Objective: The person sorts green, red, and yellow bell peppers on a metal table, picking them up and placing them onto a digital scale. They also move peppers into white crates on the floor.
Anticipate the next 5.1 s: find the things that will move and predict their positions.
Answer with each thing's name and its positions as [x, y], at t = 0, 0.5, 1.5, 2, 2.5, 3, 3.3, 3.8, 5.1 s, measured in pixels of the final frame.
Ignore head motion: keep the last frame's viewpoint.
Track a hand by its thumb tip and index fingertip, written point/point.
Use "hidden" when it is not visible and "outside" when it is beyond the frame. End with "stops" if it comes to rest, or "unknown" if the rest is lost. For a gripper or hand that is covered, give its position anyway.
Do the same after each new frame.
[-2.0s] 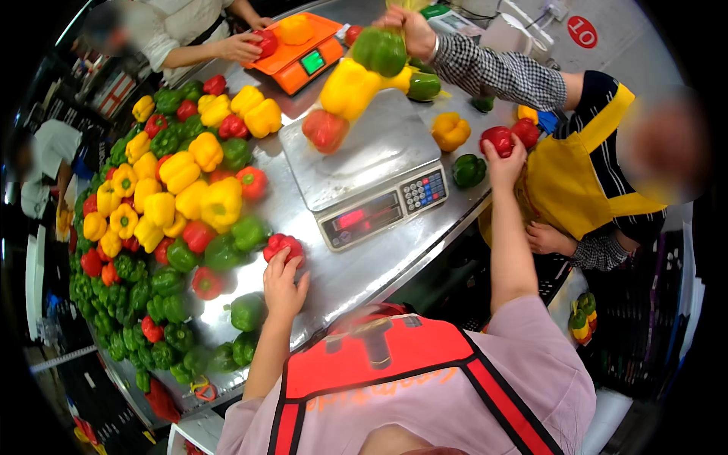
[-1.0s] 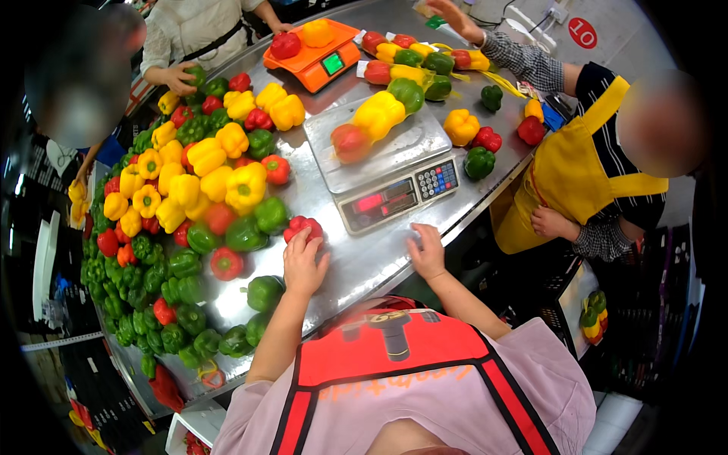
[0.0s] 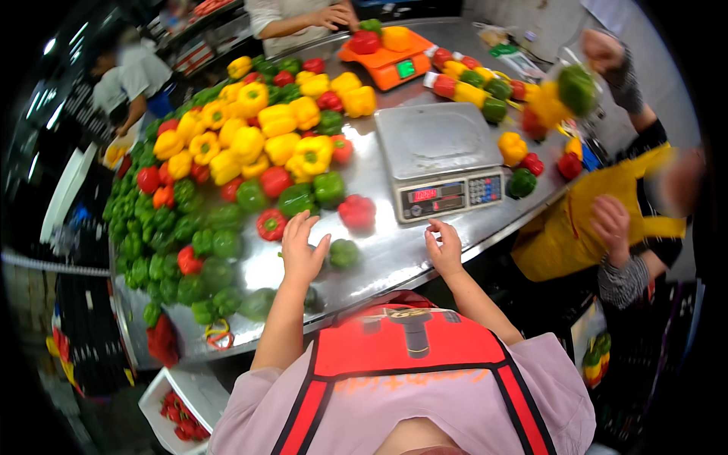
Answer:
large red bell pepper: [357, 212] [356, 214] [436, 144] [439, 142] [436, 133] [436, 122] stops
round yellow bell pepper: [312, 155] [312, 155] [312, 155] [312, 155] [312, 155] [316, 157] [327, 153] [352, 160] [353, 167]
tapered yellow bell pepper: hidden hidden hidden hidden hidden [283, 160] [283, 160] [283, 160] [409, 147]
left hand: [327, 239]/[316, 220] [291, 280]/[275, 269] [344, 253]/[340, 240] [327, 257]/[322, 245] [290, 271]/[280, 261] [295, 286]/[280, 278] stops
right hand: [426, 235]/[430, 221] [363, 232]/[367, 192] [423, 161]/[449, 133] [444, 167]/[476, 143] [434, 146]/[448, 117] [320, 136]/[323, 153] [334, 148]/[337, 135] [353, 178]/[364, 144] [407, 165]/[423, 134]

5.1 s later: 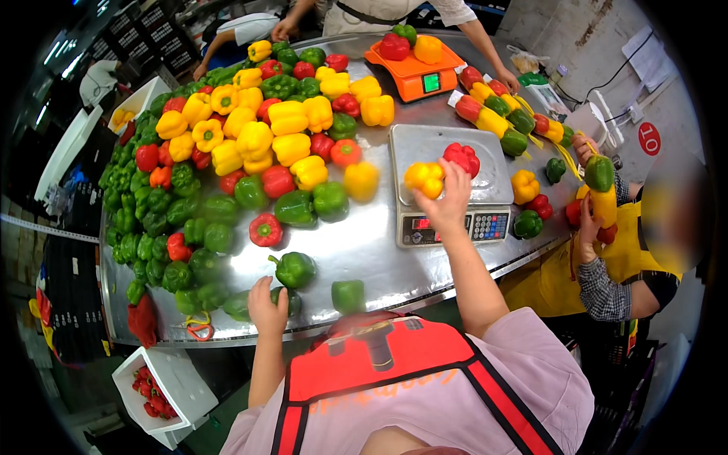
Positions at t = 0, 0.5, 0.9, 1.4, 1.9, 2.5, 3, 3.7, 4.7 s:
tapered yellow bell pepper: [424, 179] [439, 158] [347, 161] [330, 168] stops
large yellow bell pepper: [288, 117] [288, 117] [288, 117] [288, 118] [379, 114] [440, 164] [445, 158] stops
small green bell pepper: [347, 296] [347, 296] [347, 296] [347, 296] [347, 296] [347, 296] [347, 298] [344, 289] [394, 219]
green bell pepper: [286, 301] [286, 301] [286, 301] [286, 301] [286, 301] [286, 301] [279, 303] [265, 261] [265, 261]
left hand: [284, 290]/[271, 278] [331, 291]/[321, 272] [330, 285]/[318, 267] [298, 302]/[280, 290] [295, 295]/[278, 282] [276, 286]/[260, 274] [296, 317]/[269, 290] [280, 272]/[250, 250] [275, 270]/[245, 252]
right hand: [416, 190]/[440, 161] [435, 167]/[454, 142] [351, 174]/[358, 141] [302, 131]/[294, 100] [394, 134]/[391, 99] [452, 176]/[440, 144] [368, 309]/[346, 277] [353, 304]/[341, 276] [381, 239]/[405, 209]

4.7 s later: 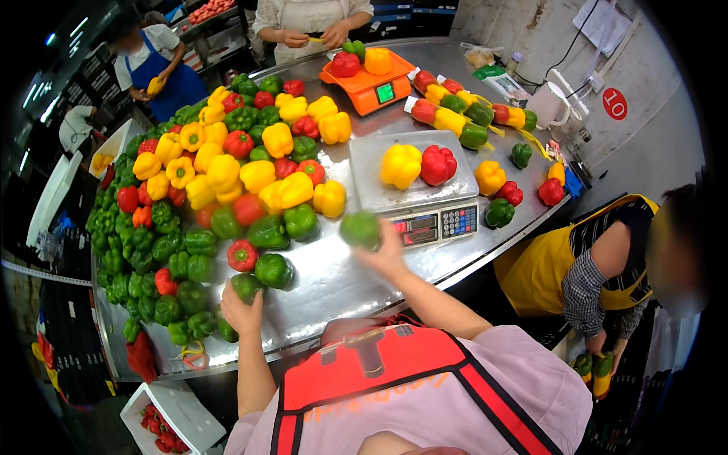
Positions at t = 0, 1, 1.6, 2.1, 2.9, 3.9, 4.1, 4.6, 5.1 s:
small green bell pepper: [361, 230] [326, 253] [387, 190] [385, 184] [385, 184] [315, 259] [316, 260] [315, 264] [310, 268]
large green bell pepper: hidden hidden hidden hidden hidden [191, 297] [191, 297] [191, 297] [184, 265]
left hand: [258, 295]/[227, 281] [338, 277]/[305, 240] [352, 295]/[322, 256] [344, 308]/[326, 277] [337, 313]/[326, 286] [253, 328]/[222, 321] [250, 327]/[222, 321] [219, 301]/[199, 297] [215, 269]/[188, 256]
right hand: [352, 251]/[370, 218] [366, 226]/[344, 229] [376, 208]/[404, 176] [423, 247]/[426, 246] [441, 297]/[446, 298] [322, 276]/[317, 240] [324, 274]/[319, 240] [324, 277]/[322, 247] [321, 282]/[318, 253]

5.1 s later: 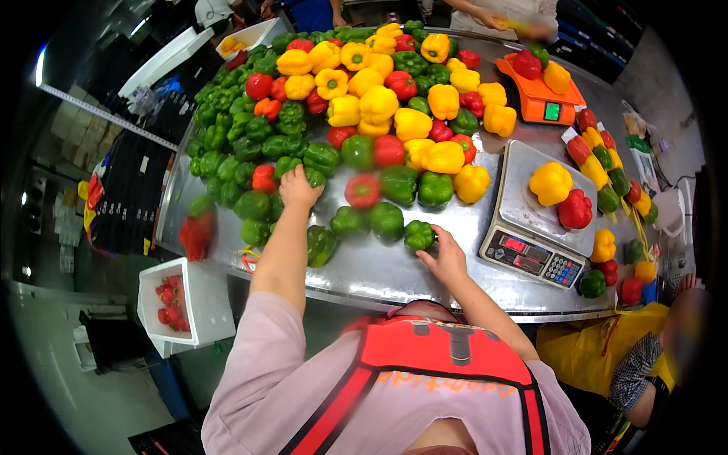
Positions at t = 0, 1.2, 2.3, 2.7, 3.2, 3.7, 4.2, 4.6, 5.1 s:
large green bell pepper: [290, 171] [513, 199] [520, 203] [523, 204] [457, 219] [452, 218] stops
green bell pepper: hidden hidden hidden hidden hidden hidden [261, 201] [287, 193] [325, 196]
left hand: [321, 189]/[299, 164] [418, 228]/[405, 176] [394, 214]/[392, 203] [400, 217]/[396, 200] [354, 227]/[342, 206] [287, 225]/[267, 213] [277, 208]/[251, 189] [301, 203]/[276, 178] [307, 174]/[285, 156]
right hand: [421, 254]/[434, 226] [493, 213]/[532, 193] [486, 290]/[490, 285] [514, 212]/[543, 211] [453, 236]/[482, 212] [448, 228]/[477, 214] [460, 243]/[481, 227] [457, 241]/[475, 225] [476, 256]/[490, 244]

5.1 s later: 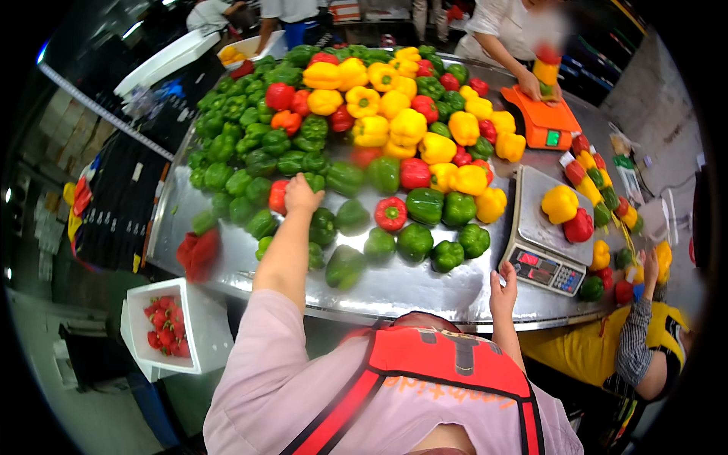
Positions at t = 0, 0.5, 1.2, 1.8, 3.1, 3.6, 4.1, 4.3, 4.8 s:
lobed light green bell pepper: [312, 182] [330, 176] [470, 249] [543, 220] stops
left hand: [323, 193]/[299, 173] [337, 190]/[314, 158] [453, 277]/[460, 212] [409, 254]/[400, 217] [441, 260]/[432, 232] [437, 264]/[434, 239] stops
right hand: [493, 272]/[504, 260] [493, 279]/[502, 268] [462, 276]/[485, 232] [511, 278]/[522, 271] [508, 306]/[509, 302] stops

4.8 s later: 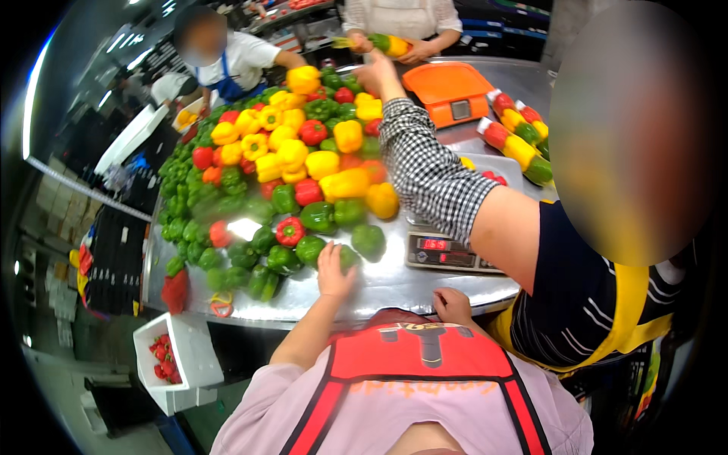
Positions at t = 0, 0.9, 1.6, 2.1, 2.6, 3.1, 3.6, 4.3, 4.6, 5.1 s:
small red bell pepper: [560, 238] [560, 238] [560, 238] [566, 225] [569, 211] stops
large red bell pepper: [494, 179] [494, 179] [494, 179] [494, 179] [494, 179] [494, 179] [494, 179] [494, 179] [494, 179] [477, 193]
dark green bell pepper: [543, 256] [543, 256] [543, 256] [551, 238] [556, 223] stops
left hand: [354, 267]/[339, 245] [350, 270]/[336, 248] [348, 270]/[336, 249] [347, 271]/[334, 251] [346, 272]/[334, 250] [351, 270]/[336, 248] [416, 253]/[402, 227] [366, 278]/[348, 249] [339, 290]/[320, 265] [341, 298]/[328, 273]
right hand: [436, 297]/[436, 293] [491, 283]/[492, 278] [548, 263]/[567, 254] [544, 237]/[569, 227] [547, 227]/[569, 212] [536, 201]/[550, 186] [530, 191]/[527, 194] [546, 200]/[549, 192] [503, 211]/[518, 194] [468, 211]/[496, 180]

